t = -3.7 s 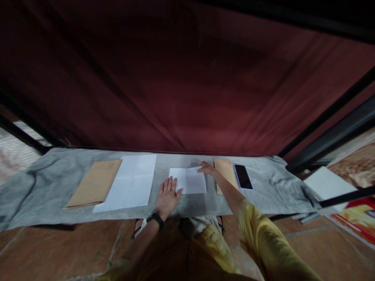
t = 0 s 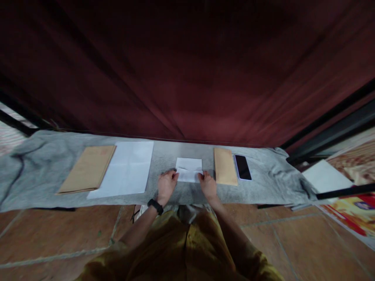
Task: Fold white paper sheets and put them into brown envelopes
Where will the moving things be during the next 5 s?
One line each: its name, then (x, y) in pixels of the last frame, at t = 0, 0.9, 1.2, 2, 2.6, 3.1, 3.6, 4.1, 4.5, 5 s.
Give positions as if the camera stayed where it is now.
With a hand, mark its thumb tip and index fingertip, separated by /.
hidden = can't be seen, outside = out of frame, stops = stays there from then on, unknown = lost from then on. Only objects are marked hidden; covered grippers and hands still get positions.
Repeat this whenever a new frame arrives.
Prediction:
left hand: (177, 174)/(177, 176) (177, 170)/(176, 173) (176, 168)/(176, 174) (177, 169)/(174, 174) (177, 168)/(174, 173) (182, 170)/(181, 166) (185, 176)/(186, 167) (182, 172)/(177, 163) (181, 170)/(178, 162) (181, 166)/(181, 167)
right hand: (200, 175)/(202, 176) (202, 174)/(203, 172) (202, 172)/(202, 170) (202, 172)/(202, 169) (202, 172)/(202, 168) (200, 174)/(198, 167) (188, 169)/(188, 162) (191, 171)/(195, 162) stops

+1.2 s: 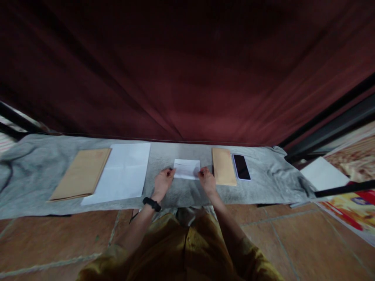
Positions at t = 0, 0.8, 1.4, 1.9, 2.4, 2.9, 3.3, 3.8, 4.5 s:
left hand: (174, 170)/(173, 176) (175, 171)/(172, 176) (175, 170)/(171, 175) (180, 172)/(179, 168) (184, 178)/(184, 169) (180, 174)/(175, 165) (179, 172)/(176, 163) (179, 168)/(179, 169) (188, 191)/(189, 179)
right hand: (200, 173)/(201, 171) (200, 173)/(201, 170) (200, 173)/(201, 169) (199, 176)/(197, 168) (187, 171)/(186, 164) (189, 173)/(193, 163) (189, 173)/(193, 163) (190, 172)/(193, 163) (197, 173)/(193, 173)

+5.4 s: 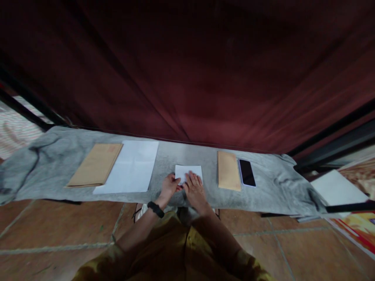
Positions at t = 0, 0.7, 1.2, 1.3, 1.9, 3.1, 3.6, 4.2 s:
left hand: (182, 177)/(179, 179) (189, 179)/(190, 170) (187, 181)/(189, 170) (186, 180)/(185, 169) (182, 179)/(178, 168) (190, 191)/(188, 177) (184, 190)/(182, 176) (184, 190)/(182, 176)
right hand: (185, 185)/(186, 175) (194, 183)/(196, 173) (189, 175)/(189, 168) (191, 176)/(192, 168) (193, 177)/(197, 168) (198, 179)/(202, 169) (201, 176)/(201, 172) (198, 175)/(198, 175)

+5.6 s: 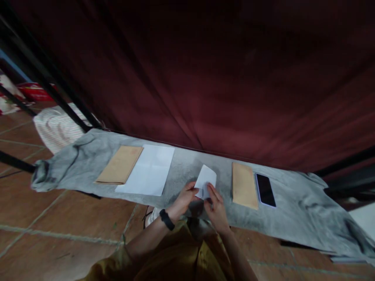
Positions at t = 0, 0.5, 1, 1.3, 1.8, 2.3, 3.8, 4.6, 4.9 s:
folded white paper sheet: (205, 181) (210, 195) (208, 194) (207, 194) (207, 194) (207, 191) stops
left hand: (201, 191)/(203, 186) (196, 194)/(199, 191) (195, 189)/(198, 181) (193, 189)/(196, 182) (149, 181)/(146, 172) (204, 217)/(205, 199) (201, 215)/(202, 199) (203, 198)/(203, 186) (203, 197)/(203, 184)
right hand: (209, 199)/(208, 186) (219, 192)/(219, 194) (217, 196)/(219, 188) (206, 200)/(203, 190) (208, 199)/(207, 188) (207, 197)/(207, 187) (217, 193)/(218, 185) (211, 192)/(210, 183) (210, 193)/(211, 183)

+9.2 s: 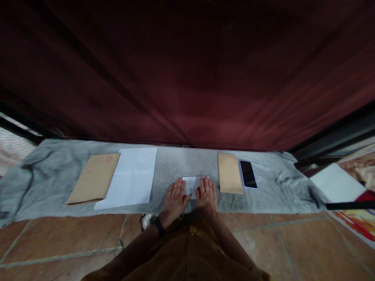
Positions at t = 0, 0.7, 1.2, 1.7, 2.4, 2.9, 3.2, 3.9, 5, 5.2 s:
folded white paper sheet: (193, 187) (195, 187) (196, 187) (196, 186) (198, 185) (196, 194) (196, 182) (194, 182) stops
left hand: (187, 196)/(185, 182) (188, 196)/(185, 183) (188, 195)/(185, 181) (188, 191)/(183, 179) (183, 192)/(186, 191) (174, 211)/(188, 203) (177, 201)/(190, 192) (184, 191)/(184, 192) (184, 180)/(180, 175) (186, 184)/(186, 177)
right hand: (197, 191)/(201, 180) (200, 194)/(203, 182) (202, 195)/(206, 183) (205, 192)/(205, 182) (211, 189)/(211, 181) (209, 201)/(203, 200) (207, 194)/(203, 190) (207, 191)/(204, 192) (206, 182)/(206, 184) (205, 181)/(206, 183)

